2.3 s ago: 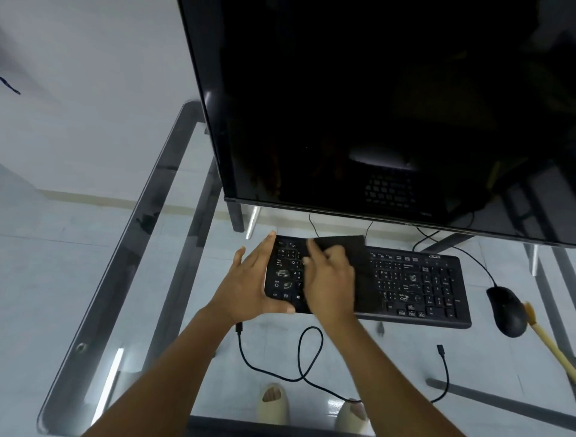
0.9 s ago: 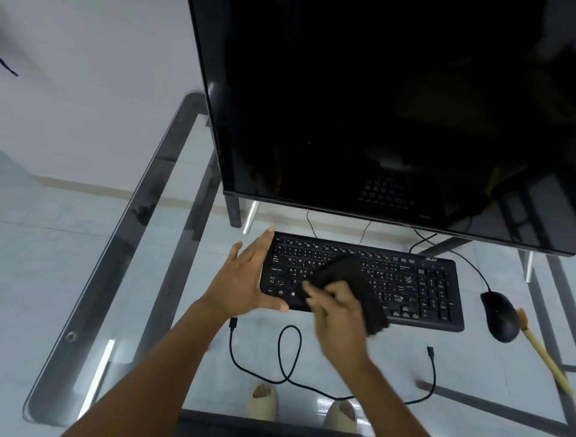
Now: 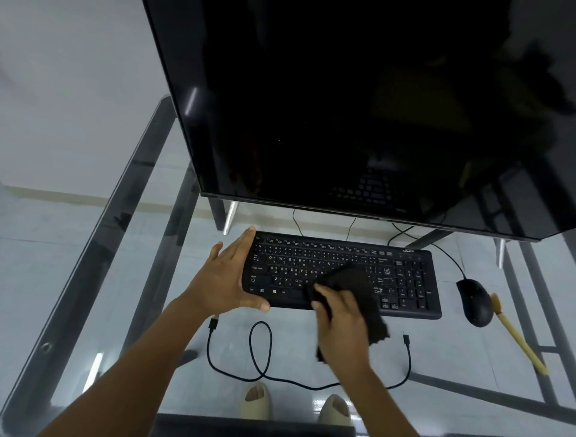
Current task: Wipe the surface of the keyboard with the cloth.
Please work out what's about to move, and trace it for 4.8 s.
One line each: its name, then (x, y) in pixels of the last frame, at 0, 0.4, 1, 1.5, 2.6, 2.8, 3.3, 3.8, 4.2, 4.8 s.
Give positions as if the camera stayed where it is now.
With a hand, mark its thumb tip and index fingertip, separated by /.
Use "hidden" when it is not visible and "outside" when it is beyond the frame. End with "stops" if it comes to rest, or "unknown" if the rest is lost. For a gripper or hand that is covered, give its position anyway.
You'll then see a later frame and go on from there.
black cleaning cloth: (356, 297) (349, 303) (308, 267) (292, 252) (357, 289) (306, 289) (390, 312) (427, 308) (426, 301) (412, 284)
left hand: (273, 308)/(252, 226) (274, 309)/(254, 226) (274, 306)/(254, 227) (272, 305)/(249, 225) (269, 310)/(251, 227) (263, 253)/(252, 224) (321, 272)/(310, 237) (355, 288)/(347, 257) stops
right hand: (316, 304)/(317, 285) (338, 292)/(341, 280) (263, 268)/(263, 249) (268, 238)/(265, 228) (322, 319)/(313, 304) (262, 310)/(258, 302) (373, 303)/(378, 287) (386, 284)/(391, 270) (382, 282)/(383, 266) (419, 258)/(408, 243)

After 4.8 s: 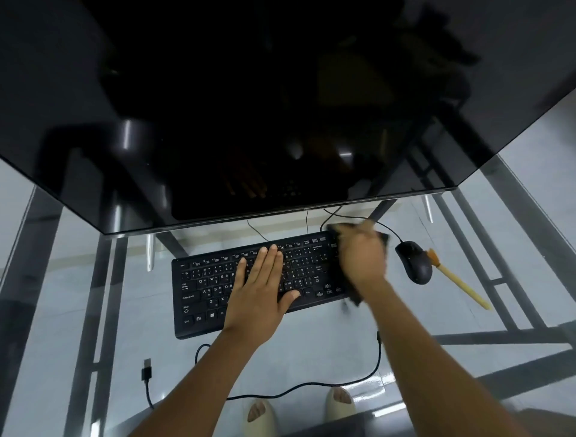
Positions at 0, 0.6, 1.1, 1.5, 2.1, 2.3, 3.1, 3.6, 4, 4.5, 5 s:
black cleaning cloth: (349, 263) (389, 263) (372, 250) (380, 281) (333, 274) (352, 265) (376, 286) (395, 298) (371, 263) (329, 262) (275, 268)
left hand: (294, 288)/(276, 255) (294, 289)/(275, 255) (293, 287)/(275, 254) (294, 288)/(275, 256) (290, 290)/(275, 256) (294, 290)/(275, 256) (294, 290)/(276, 256) (293, 292)/(274, 256) (294, 292)/(275, 258) (210, 309)/(174, 268) (212, 319)/(175, 268)
right hand: (348, 237)/(336, 225) (372, 251)/(367, 233) (358, 230)/(357, 221) (373, 267)/(370, 247) (295, 275)/(288, 266) (358, 235)/(353, 222) (381, 272)/(382, 263) (364, 281)/(366, 269) (333, 244)/(339, 230) (293, 266)/(287, 244) (231, 289)/(217, 265)

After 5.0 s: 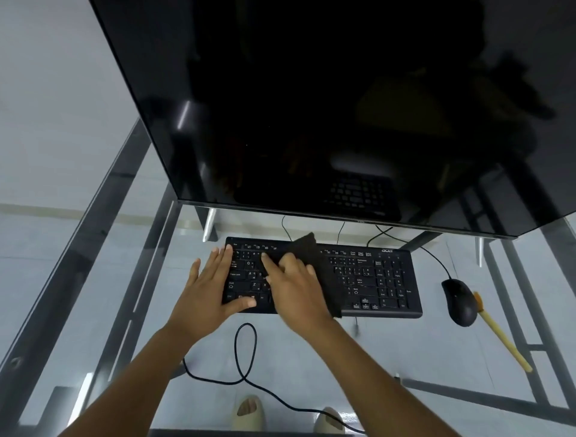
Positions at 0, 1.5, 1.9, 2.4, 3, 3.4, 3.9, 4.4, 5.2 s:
black cleaning cloth: (320, 268) (322, 278) (305, 276) (323, 259) (264, 271) (324, 267) (312, 270) (382, 268) (407, 298)
left hand: (256, 299)/(230, 245) (234, 276)/(220, 239) (231, 267)/(225, 242) (229, 258)/(230, 242) (214, 258)/(219, 239) (238, 276)/(227, 246) (240, 278)/(226, 248) (338, 288)/(329, 257) (338, 294)/(328, 264)
right hand: (275, 277)/(268, 252) (303, 312)/(283, 299) (288, 293)/(272, 281) (306, 254)/(304, 239) (227, 301)/(222, 299) (285, 271)/(287, 246) (280, 290)/(262, 264) (353, 271)/(351, 250) (380, 295)/(376, 274)

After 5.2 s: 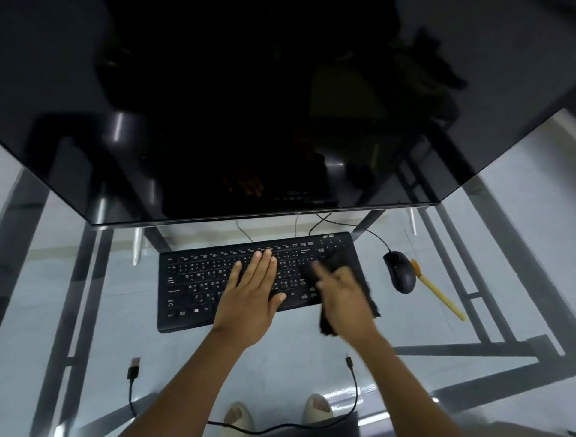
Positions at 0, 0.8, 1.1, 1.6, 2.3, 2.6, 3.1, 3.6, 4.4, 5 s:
black cleaning cloth: (348, 279) (242, 277) (229, 261) (254, 278) (333, 260) (332, 252) (313, 266) (264, 267) (233, 309) (398, 258)
left hand: (281, 291)/(270, 262) (196, 319)/(154, 264) (197, 316)/(148, 264) (196, 316)/(159, 261) (193, 316)/(157, 261) (196, 316)/(160, 262) (209, 315)/(166, 263) (208, 318)/(163, 261) (225, 293)/(204, 277) (381, 240)/(374, 215)
right hand: (323, 282)/(318, 262) (197, 301)/(187, 280) (180, 269)/(174, 250) (226, 308)/(213, 286) (340, 246)/(338, 231) (312, 253)/(300, 235) (285, 277)/(273, 253) (225, 293)/(210, 264) (224, 277)/(233, 260) (410, 241)/(418, 234)

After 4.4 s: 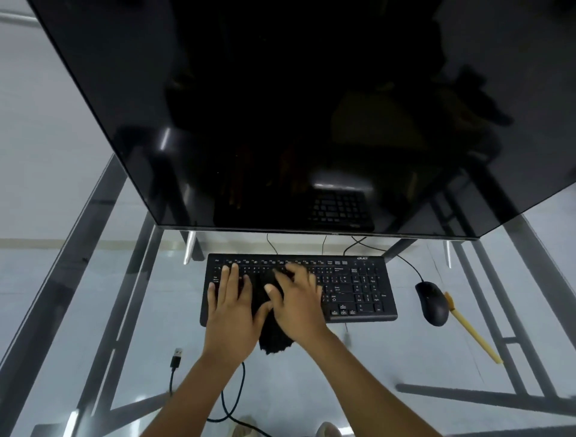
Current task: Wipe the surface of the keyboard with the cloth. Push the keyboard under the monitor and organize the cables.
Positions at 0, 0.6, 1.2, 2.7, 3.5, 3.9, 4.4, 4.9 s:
black cleaning cloth: (273, 315) (448, 288) (522, 308) (502, 306) stops
black keyboard: (299, 288) (299, 288) (299, 288) (304, 289) (302, 256) (299, 253) (308, 258) (308, 258)
black computer mouse: (432, 303) (432, 303) (432, 303) (432, 303) (432, 303) (432, 303) (427, 295) (429, 265)
left hand: (268, 299)/(248, 282) (423, 268)/(418, 244) (493, 293)/(495, 275) (217, 308)/(211, 311) (227, 264)/(217, 271) (227, 266)/(212, 265) (306, 274)/(284, 247) (309, 276)/(289, 254)
right hand: (268, 284)/(276, 270) (453, 273)/(461, 268) (524, 297)/(523, 287) (385, 304)/(389, 305) (373, 263)/(378, 268) (370, 261)/(374, 260) (425, 313)/(429, 287) (424, 274)/(433, 257)

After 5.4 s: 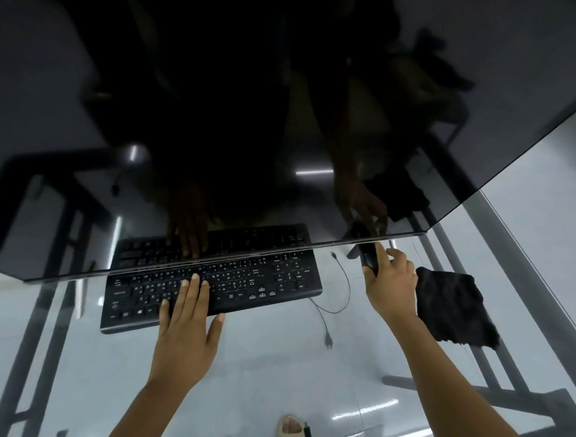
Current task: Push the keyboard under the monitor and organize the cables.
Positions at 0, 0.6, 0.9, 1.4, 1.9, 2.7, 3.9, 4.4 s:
black USB cable: (307, 430) outside outside outside outside hidden hidden hidden
left hand: (221, 314)/(204, 284) (80, 414)/(51, 416) (79, 416)/(65, 423) outside/(78, 313) unknown
right hand: (367, 271)/(379, 248) (191, 339)/(189, 308) (115, 399)/(122, 353) (1, 400)/outside (179, 182)/(120, 260) unknown

